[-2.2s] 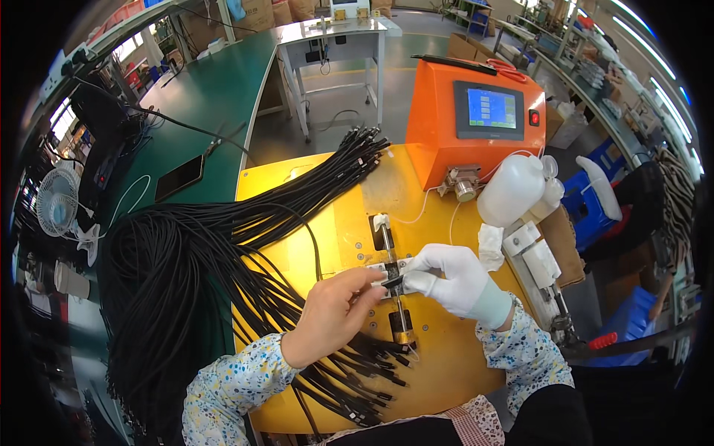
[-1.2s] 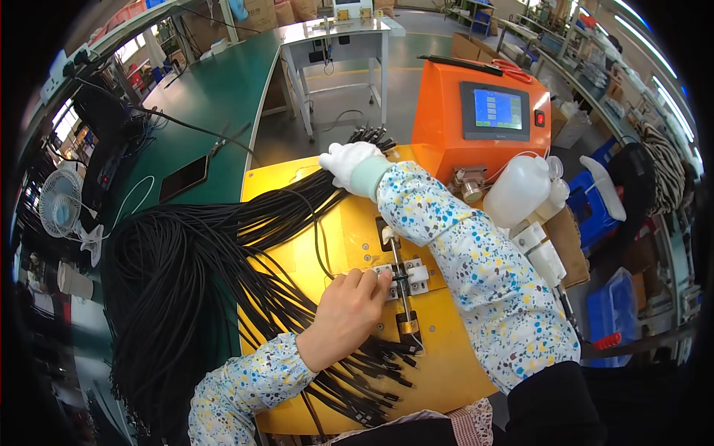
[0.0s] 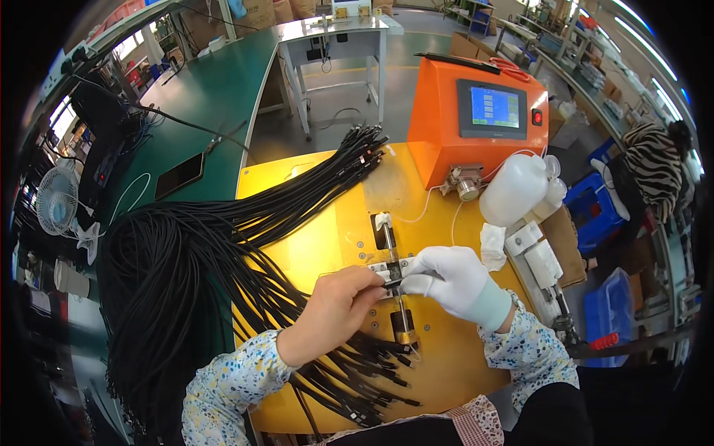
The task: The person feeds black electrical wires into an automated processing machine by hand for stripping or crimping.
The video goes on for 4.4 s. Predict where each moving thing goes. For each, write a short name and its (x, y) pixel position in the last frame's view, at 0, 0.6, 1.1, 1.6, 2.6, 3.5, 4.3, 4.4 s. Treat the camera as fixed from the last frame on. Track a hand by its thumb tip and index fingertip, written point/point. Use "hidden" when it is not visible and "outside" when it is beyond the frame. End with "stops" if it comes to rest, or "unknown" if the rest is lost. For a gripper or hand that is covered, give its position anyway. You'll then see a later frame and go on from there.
black cable with connector: hidden hidden hidden (274, 167) (391, 280) (392, 277) hidden hidden
black cable with connector: hidden hidden hidden hidden hidden hidden (330, 254) (306, 277)
left hand: (378, 294)/(383, 273) (367, 295)/(377, 269) (373, 294)/(380, 269) (364, 293)/(376, 266) (380, 288)/(386, 277) (368, 297)/(382, 270) (367, 326)/(375, 305) (387, 323)/(385, 299)
right hand: (408, 286)/(409, 278) (406, 273)/(409, 266) (327, 182)/(320, 168) (338, 149)/(332, 146) (407, 286)/(408, 280) (381, 169)/(381, 171) (413, 247)/(419, 239) (396, 297)/(398, 288)

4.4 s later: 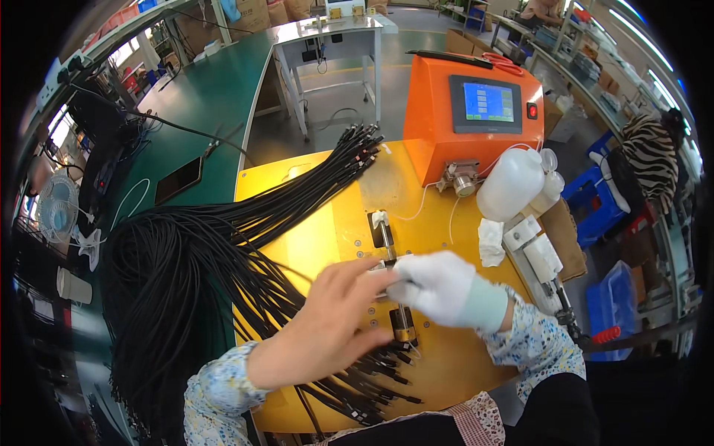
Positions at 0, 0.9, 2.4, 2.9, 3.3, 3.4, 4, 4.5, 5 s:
black cable with connector: (303, 277) (388, 283) (378, 276) (380, 318) (383, 295) (381, 294) (380, 301) hidden hidden
black cable with connector: hidden hidden (313, 205) (322, 237) (344, 195) (342, 196) (333, 219) (386, 283) (388, 270)
left hand: (384, 321)/(382, 297) (382, 288)/(385, 293) (355, 286)/(361, 267) (364, 322)/(371, 316) (371, 302)/(373, 307) (371, 301)/(373, 306) (371, 308)/(373, 313) (374, 292)/(372, 287) (369, 289)/(375, 272)
right hand: (394, 295)/(396, 286) (399, 280)/(402, 284) (355, 189)/(355, 185) (388, 234)/(394, 225) (391, 187)/(393, 175) (390, 187)/(393, 176) (398, 208)/(400, 200) (403, 279)/(403, 277) (403, 269)/(404, 265)

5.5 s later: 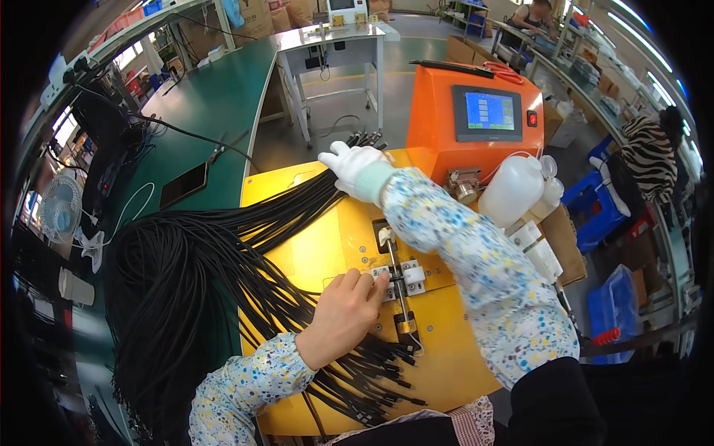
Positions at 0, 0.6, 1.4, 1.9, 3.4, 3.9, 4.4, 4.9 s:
black cable with connector: hidden (279, 179) (391, 281) (391, 280) hidden hidden hidden hidden
left hand: (368, 302)/(382, 275) (365, 302)/(379, 275) (379, 294)/(384, 281) (367, 300)/(376, 274) (392, 306)/(391, 290) (377, 292)/(385, 277) (368, 303)/(383, 276) (362, 298)/(375, 276)
right hand: (342, 178)/(337, 170) (328, 156)/(324, 154) (408, 287)/(405, 279) (382, 207)/(384, 198) (399, 299)/(396, 285) (413, 277)/(410, 271) (425, 262)/(427, 253) (428, 259)/(430, 249)

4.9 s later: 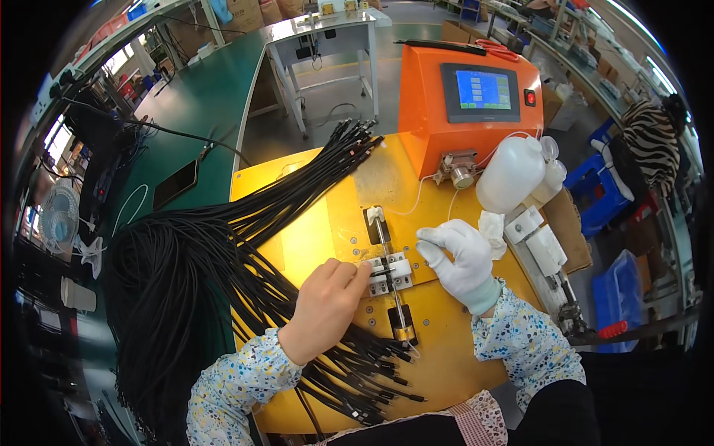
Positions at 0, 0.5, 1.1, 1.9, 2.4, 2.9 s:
black cable with connector: (380, 272) (359, 276) hidden hidden hidden hidden
black cable with connector: hidden hidden hidden hidden (334, 198) (290, 240)
bundle of black cables: (268, 304) (268, 304) (256, 345) (198, 309) stops
bundle of black cables: (296, 193) (296, 193) (296, 193) (300, 193) (294, 200) (280, 210)
left hand: (354, 291)/(366, 268) (341, 288)/(341, 280) (253, 358)/(250, 361) (362, 191)/(325, 155) (307, 148)/(304, 156) (360, 236)/(353, 220)
right hand: (422, 248)/(424, 237) (418, 246)/(419, 234) (262, 352)/(268, 314) (423, 352)/(394, 327) (381, 182)/(380, 179) (384, 212)/(370, 204)

